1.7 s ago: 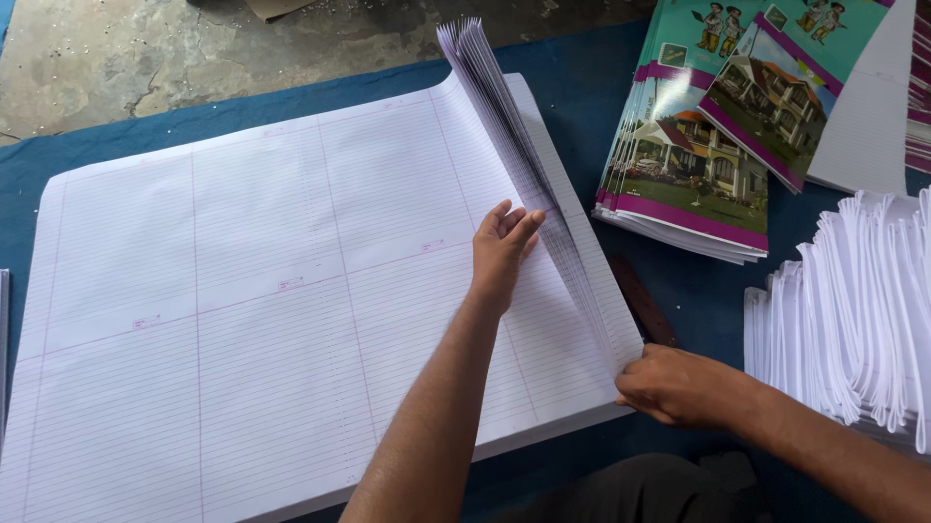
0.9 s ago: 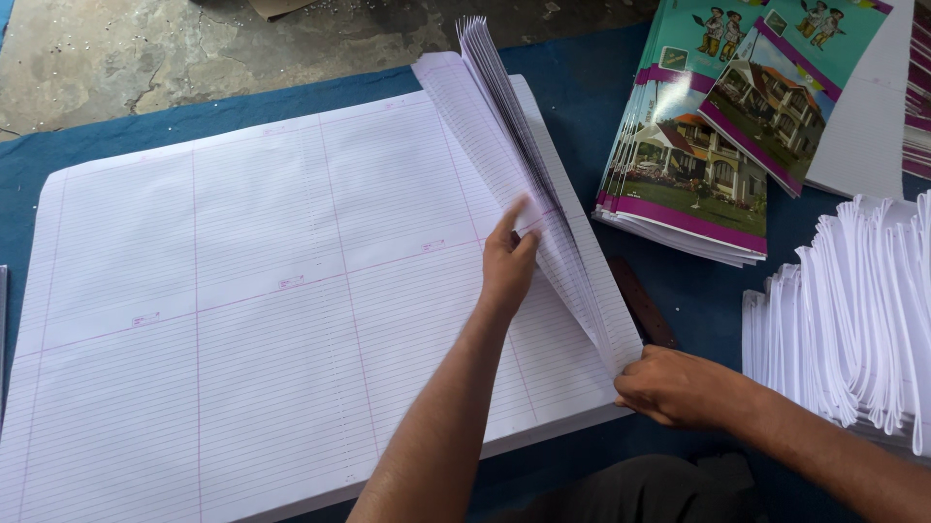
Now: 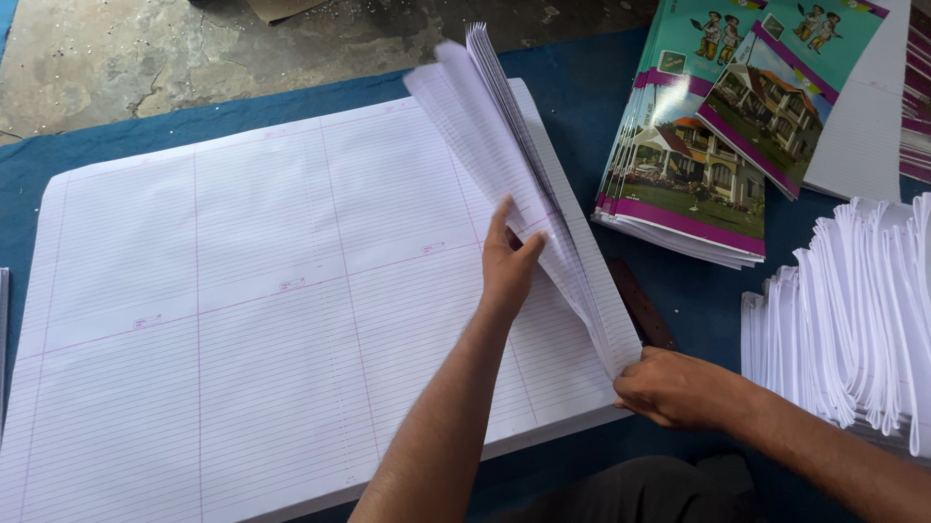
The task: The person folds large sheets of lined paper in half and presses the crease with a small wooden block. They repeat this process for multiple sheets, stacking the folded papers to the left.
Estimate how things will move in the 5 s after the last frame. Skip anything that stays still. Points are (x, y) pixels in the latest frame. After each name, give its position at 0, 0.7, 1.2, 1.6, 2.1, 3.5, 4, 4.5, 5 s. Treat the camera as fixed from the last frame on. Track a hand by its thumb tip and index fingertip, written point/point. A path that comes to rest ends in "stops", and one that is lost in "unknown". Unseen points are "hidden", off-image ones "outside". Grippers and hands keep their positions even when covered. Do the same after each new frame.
bunch of large lined paper sheets: (327, 283) (328, 282) (334, 284) (332, 283) (341, 282) (299, 309) (317, 305) (252, 333) (211, 335)
left hand: (539, 235)/(512, 204) (544, 226)/(546, 230) (536, 227)/(537, 242) (532, 223)/(537, 238) (509, 212)/(491, 194) (436, 241)/(437, 252) (285, 306)/(284, 308) (154, 351)/(150, 358) (57, 363)/(52, 368)
right hand: (617, 410)/(642, 410) (616, 410)/(642, 410) (602, 378)/(651, 379) (570, 236)/(570, 242) (597, 217)/(589, 234) (440, 264)/(464, 275) (438, 310)/(458, 289) (345, 358)/(373, 275) (292, 350)/(319, 269)

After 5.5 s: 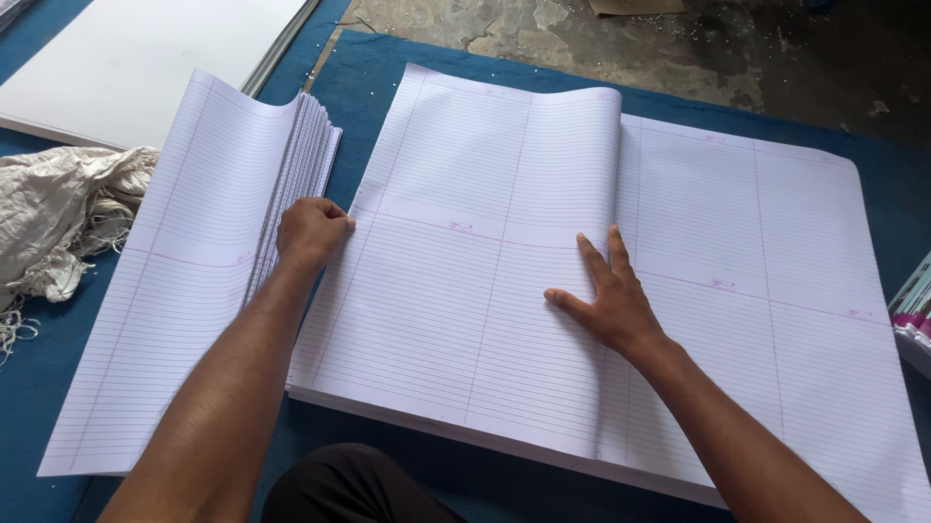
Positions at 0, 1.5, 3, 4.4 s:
left hand: (353, 223)/(347, 226) (352, 223)/(348, 223) (530, 323)/(543, 232) (528, 325)/(543, 234)
right hand: (545, 297)/(585, 241) (554, 277)/(587, 223) (832, 335)/(828, 329) (920, 374)/outside

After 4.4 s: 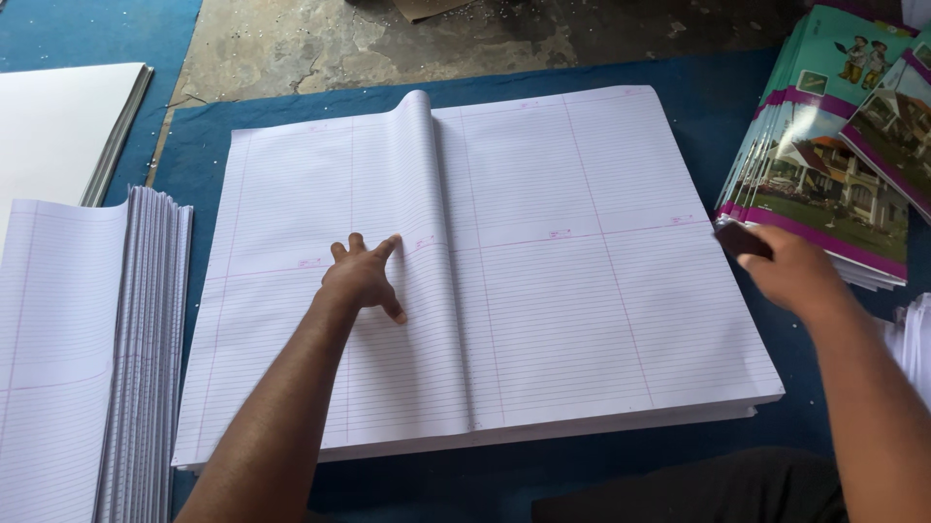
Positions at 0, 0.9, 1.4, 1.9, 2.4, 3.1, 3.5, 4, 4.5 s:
small dark wooden block: (754, 248) (472, 315) (485, 273) (474, 192) (468, 133) (468, 121) (473, 150) (474, 206) (479, 260)
left hand: (400, 325)/(397, 237) (402, 325)/(398, 235) (401, 325)/(400, 235) (403, 322)/(399, 234) (400, 321)/(397, 231) (399, 322)/(396, 232) (398, 324)/(397, 234) (403, 330)/(389, 242) (407, 329)/(381, 272)
right hand: (740, 258)/(748, 227) (457, 319)/(430, 299) (470, 277)/(450, 254) (458, 194)/(447, 172) (452, 135)/(448, 109) (453, 124)/(454, 96) (456, 155)/(450, 129) (456, 213)/(444, 186) (466, 267)/(444, 242)

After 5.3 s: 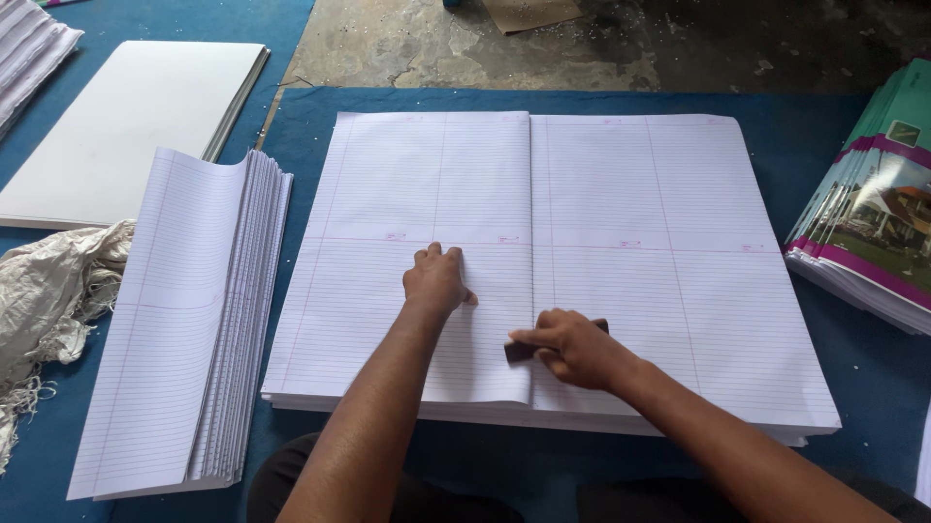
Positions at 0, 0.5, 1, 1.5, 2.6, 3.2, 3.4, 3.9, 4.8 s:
bunch of large lined paper sheets: (413, 251) (414, 252) (415, 252) (414, 251) (461, 250) (516, 256) (497, 258) (478, 254) (459, 251)
small dark wooden block: (557, 340) (563, 376) (626, 290) (635, 295) (651, 309) stops
left hand: (474, 305)/(455, 250) (476, 305)/(458, 252) (475, 307)/(455, 253) (476, 306)/(456, 253) (373, 271)/(338, 261) (392, 273)/(391, 264) (392, 270)/(394, 262) (394, 264)/(397, 260) (411, 266)/(398, 259)
right hand: (538, 357)/(511, 339) (553, 397)/(520, 392) (612, 289)/(620, 261) (601, 284)/(610, 259) (558, 233)/(560, 255) (593, 231)/(597, 234) (543, 236)/(551, 234) (523, 270)/(547, 222) (472, 279)/(492, 225)

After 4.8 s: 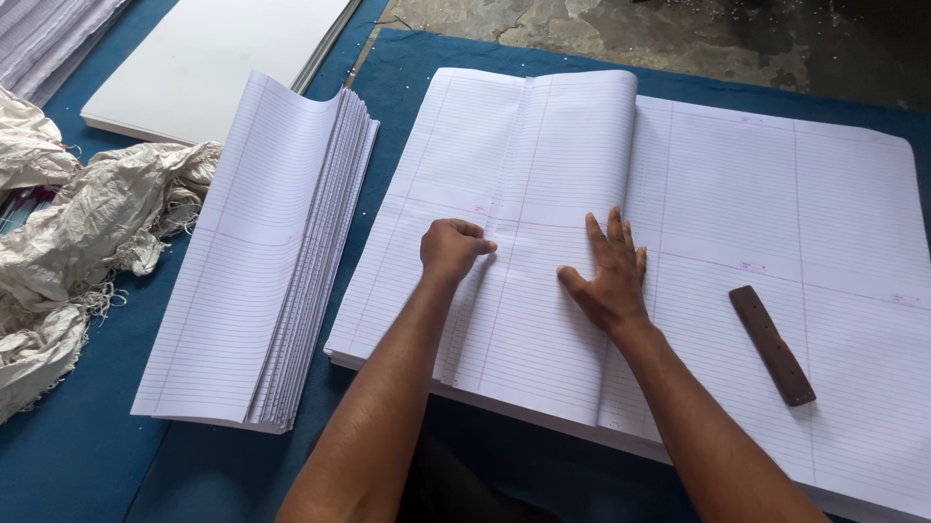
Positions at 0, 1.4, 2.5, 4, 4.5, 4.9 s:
small dark wooden block: (772, 344) (772, 344) hidden (635, 303) (636, 279) (642, 217)
left hand: (494, 247)/(479, 237) (484, 243)/(478, 237) (497, 258)/(496, 253) (516, 275)/(534, 210) (516, 276)/(535, 214) (516, 273)/(532, 219)
right hand: (560, 274)/(592, 217) (543, 280)/(573, 225) (683, 265)/(692, 231) (602, 307)/(596, 275) (606, 280)/(606, 249) (613, 221)/(615, 193)

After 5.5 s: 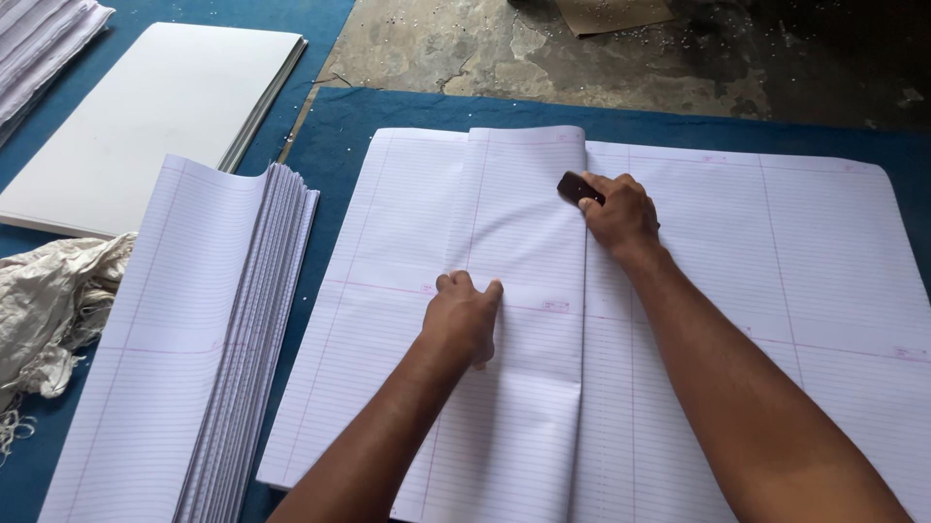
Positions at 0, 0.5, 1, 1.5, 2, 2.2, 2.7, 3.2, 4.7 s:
small dark wooden block: (607, 205) (610, 167) (612, 170) (604, 209) (603, 265) (602, 285) (598, 340) (604, 401) (673, 402)
left hand: (475, 360)/(493, 280) (468, 339)/(495, 279) (472, 362)/(492, 283) (488, 398)/(490, 280) (488, 398)/(491, 283) (489, 398)/(489, 291) (489, 398)/(487, 301) (491, 393)/(481, 319) (491, 397)/(479, 315)
right hand: (581, 204)/(586, 175) (588, 163)/(600, 137) (590, 165)/(601, 140) (578, 210)/(580, 182) (576, 267)/(576, 234) (574, 287)/(571, 253) (572, 347)/(565, 312) (577, 409)/(567, 374) (669, 400)/(665, 362)

